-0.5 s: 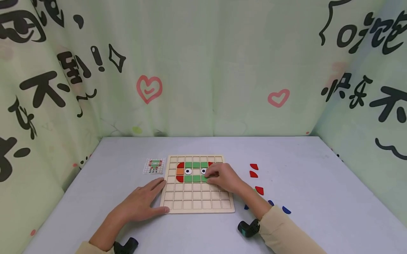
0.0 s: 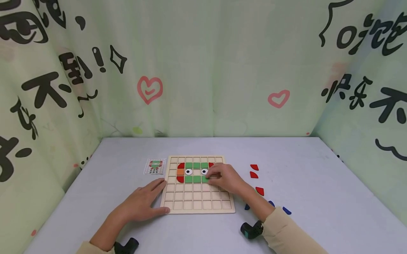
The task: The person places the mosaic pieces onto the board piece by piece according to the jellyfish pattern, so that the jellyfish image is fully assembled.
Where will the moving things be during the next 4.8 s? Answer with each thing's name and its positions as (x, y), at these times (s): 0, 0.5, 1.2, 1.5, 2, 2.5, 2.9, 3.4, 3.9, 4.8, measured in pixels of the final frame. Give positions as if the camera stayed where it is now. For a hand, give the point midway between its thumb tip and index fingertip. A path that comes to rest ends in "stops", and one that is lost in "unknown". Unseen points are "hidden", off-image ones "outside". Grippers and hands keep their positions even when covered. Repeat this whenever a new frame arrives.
red quarter-circle tile: (260, 191) hidden hidden hidden (260, 190) (253, 186) (241, 183) (229, 181) (225, 181) (219, 181)
right hand: (212, 179) (224, 180) (251, 186) (258, 186) (263, 189) (258, 185) (245, 182) (233, 181) (229, 181) (222, 179)

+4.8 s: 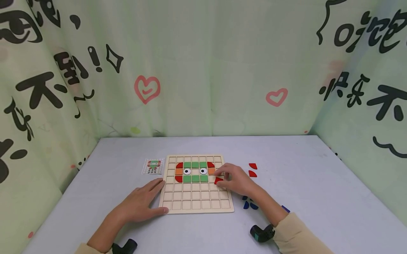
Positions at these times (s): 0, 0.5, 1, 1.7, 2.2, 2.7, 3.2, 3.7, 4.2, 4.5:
right hand: (220, 178) (219, 181) (220, 179) (219, 177) (219, 179) (219, 178) (217, 177) (218, 176) (229, 173) (236, 172)

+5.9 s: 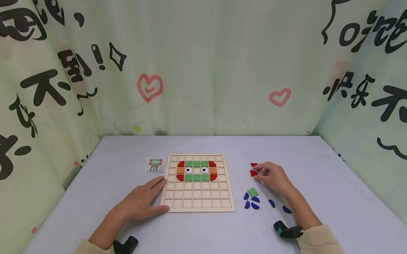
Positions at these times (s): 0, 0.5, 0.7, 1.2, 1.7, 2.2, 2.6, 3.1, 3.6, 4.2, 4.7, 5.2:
red quarter-circle tile: (253, 173) (253, 174) (252, 174) (243, 175) (231, 179) (218, 183) (210, 184) (207, 185) stops
right hand: (258, 172) (256, 173) (255, 173) (246, 175) (234, 179) (222, 183) (214, 184) (213, 184) (212, 184) (223, 182) (243, 182) (258, 189)

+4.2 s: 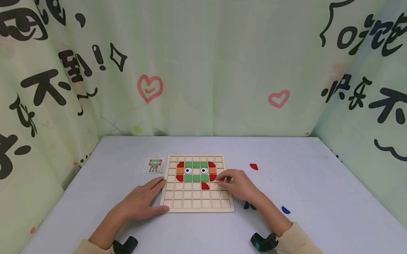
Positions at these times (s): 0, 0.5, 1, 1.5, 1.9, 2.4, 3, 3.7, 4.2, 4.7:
green square tile: hidden hidden (251, 192) (252, 192) (247, 189) (233, 186) (218, 185) (207, 187) (203, 186) (197, 186)
right hand: (222, 182) (242, 182) (257, 189) (258, 191) (253, 188) (238, 184) (225, 184) (213, 187) (211, 186) (204, 186)

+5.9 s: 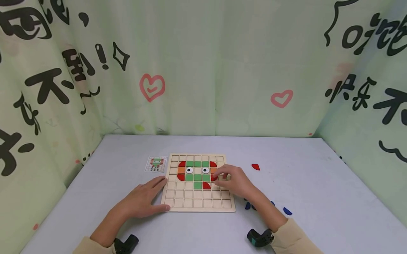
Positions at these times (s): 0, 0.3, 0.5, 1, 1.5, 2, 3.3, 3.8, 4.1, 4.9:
red quarter-circle tile: (256, 167) (256, 167) (256, 167) (256, 167) (255, 167) (255, 172) (242, 179) (226, 182) (218, 183) (205, 186)
right hand: (219, 179) (227, 176) (235, 175) (251, 171) (257, 168) (259, 171) (247, 177) (234, 180) (225, 182) (212, 186)

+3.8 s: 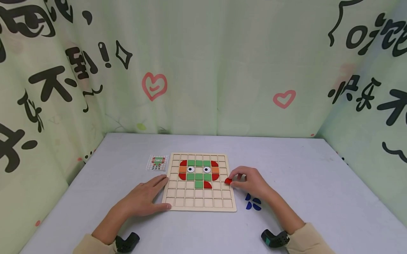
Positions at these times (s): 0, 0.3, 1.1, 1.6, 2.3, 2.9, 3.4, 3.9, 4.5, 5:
red quarter-circle tile: (228, 181) (220, 183) (206, 185) (200, 185) (190, 185) stops
right hand: (235, 180) (226, 182) (213, 185) (207, 185) (198, 185) (201, 185) (214, 183) (233, 187) (252, 194) (248, 194)

